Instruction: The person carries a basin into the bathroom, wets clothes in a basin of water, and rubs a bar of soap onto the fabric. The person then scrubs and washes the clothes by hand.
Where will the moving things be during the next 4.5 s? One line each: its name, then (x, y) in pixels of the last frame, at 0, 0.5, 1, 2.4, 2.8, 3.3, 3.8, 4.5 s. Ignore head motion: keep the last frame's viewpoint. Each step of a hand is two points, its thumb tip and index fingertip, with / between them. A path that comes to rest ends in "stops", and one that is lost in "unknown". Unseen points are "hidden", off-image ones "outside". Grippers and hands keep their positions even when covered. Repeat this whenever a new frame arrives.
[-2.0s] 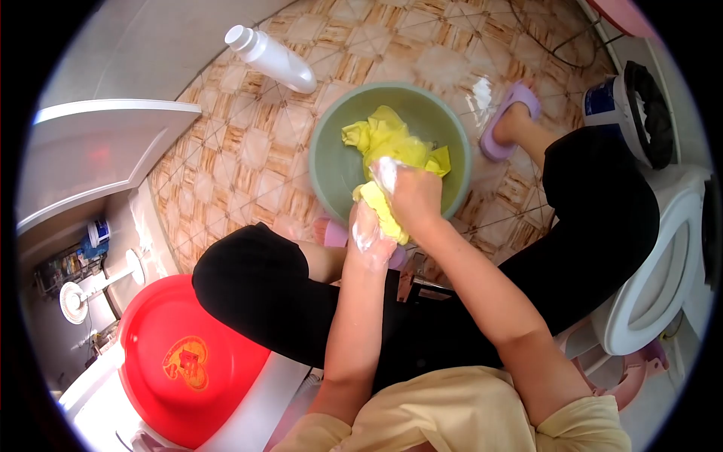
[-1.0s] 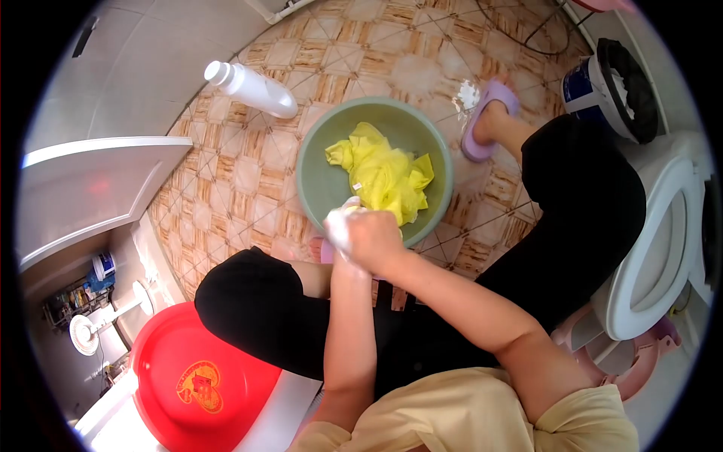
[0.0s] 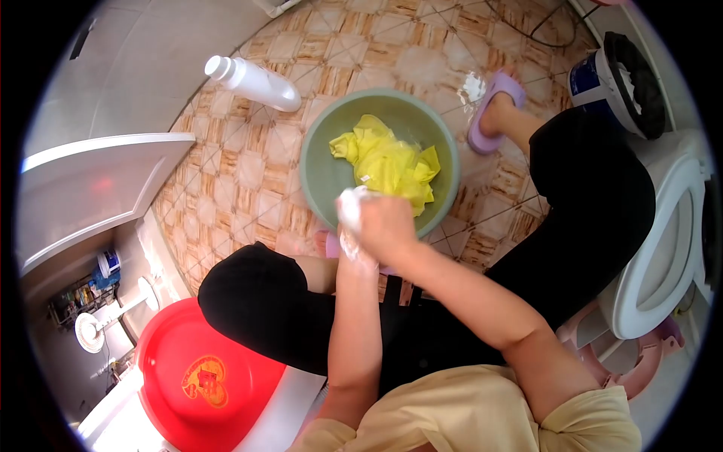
yellow garment: (389, 172) (374, 161) (371, 163) (363, 199) (371, 167) (363, 168) (348, 185) (362, 169)
left hand: (351, 192)/(360, 197) (342, 188)/(354, 183) (350, 185)/(363, 185) (328, 193)/(336, 183) (338, 191)/(353, 186) (335, 197)/(347, 184) (340, 186)/(359, 175) (333, 205)/(346, 195)
right hand: (348, 215)/(357, 215) (347, 191)/(352, 188) (352, 196)/(361, 197) (375, 153)/(366, 140) (334, 203)/(342, 196) (336, 214)/(346, 209) (351, 200)/(363, 196) (338, 211)/(351, 209)

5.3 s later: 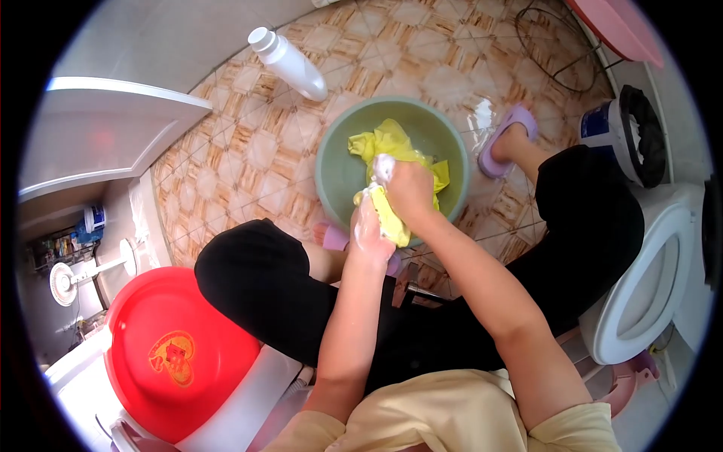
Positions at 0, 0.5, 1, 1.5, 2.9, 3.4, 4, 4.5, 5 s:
yellow garment: (392, 156) (400, 166) (400, 171) (400, 165) (435, 195) (443, 196) (373, 193) (389, 171) (386, 176)
left hand: (363, 186)/(378, 181) (370, 184)/(386, 178) (366, 186)/(383, 180) (366, 183)/(383, 174) (357, 170)/(377, 165) (363, 172)/(384, 167) (364, 173)/(387, 166) (355, 170)/(369, 165) (353, 173)/(366, 169)
right hand: (365, 186)/(375, 190) (365, 190)/(375, 195) (357, 206)/(372, 208) (365, 192)/(375, 198) (535, 312)/(536, 308) (491, 417)/(488, 421) outside outside (518, 437)/(520, 439)

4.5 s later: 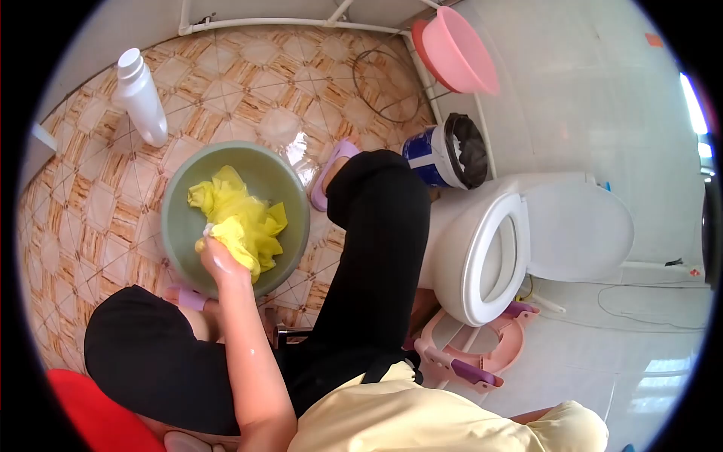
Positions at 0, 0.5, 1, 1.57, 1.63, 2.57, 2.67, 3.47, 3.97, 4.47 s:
yellow garment: (241, 220) (239, 226) (238, 226) (233, 212) (231, 209) (231, 209) (238, 208) (233, 211) (236, 215) (253, 211)
left hand: (208, 224)/(219, 216) (208, 227)/(217, 221) (211, 223)/(225, 217) (208, 227)/(220, 217) (220, 231)/(230, 218) (226, 230)/(238, 222) (222, 235)/(236, 223) (229, 231)/(243, 230) (245, 229)/(255, 219) (234, 234)/(249, 230)
right hand: (450, 424)/(454, 422) (451, 405)/(454, 405) (442, 240)/(440, 243) (230, 231)/(234, 237) (222, 246)/(228, 245) (232, 227)/(240, 237) (230, 233)/(238, 243) (234, 231)/(243, 239) (236, 229)/(248, 235) (227, 246)/(237, 243)

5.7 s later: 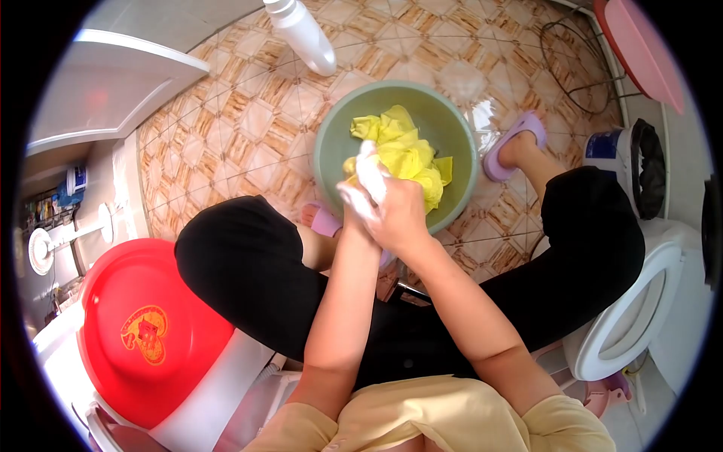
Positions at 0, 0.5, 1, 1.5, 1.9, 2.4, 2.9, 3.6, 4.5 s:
yellow garment: (402, 158) (414, 161) (415, 150) (418, 149) (416, 160) (416, 155) (395, 167) (393, 169) (415, 164)
left hand: (361, 161)/(380, 156) (362, 173)/(378, 174) (379, 165)/(395, 164) (382, 164)/(397, 158) (367, 171)/(382, 165) (373, 173)/(389, 168) (374, 166)/(389, 162) (375, 166)/(392, 159) (359, 170)/(380, 170)
right hand: (357, 181)/(365, 177) (354, 188)/(370, 196) (384, 163)/(392, 174) (381, 156)/(395, 170) (359, 184)/(373, 190) (371, 171)/(382, 178) (396, 152)/(408, 158) (387, 153)/(400, 164) (350, 202)/(362, 199)

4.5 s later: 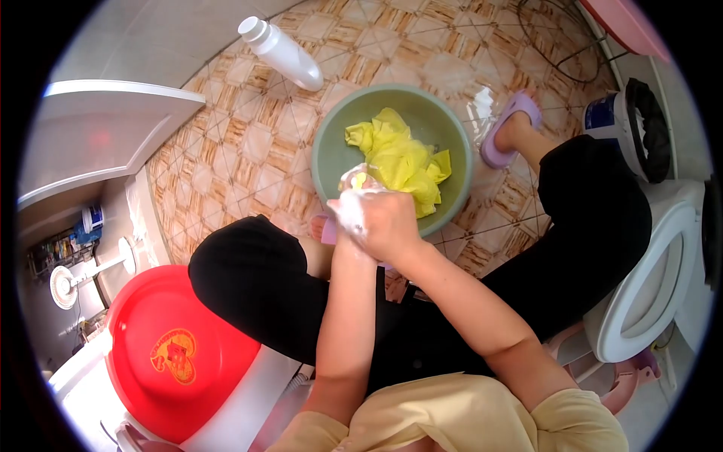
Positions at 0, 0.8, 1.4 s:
yellow garment: (399, 163) (383, 179) (370, 179)
left hand: (349, 177)/(367, 174) (333, 154)/(357, 141) (325, 156)/(333, 145)
right hand: (338, 208)/(351, 205) (396, 128)/(389, 126) (378, 153)/(376, 143)

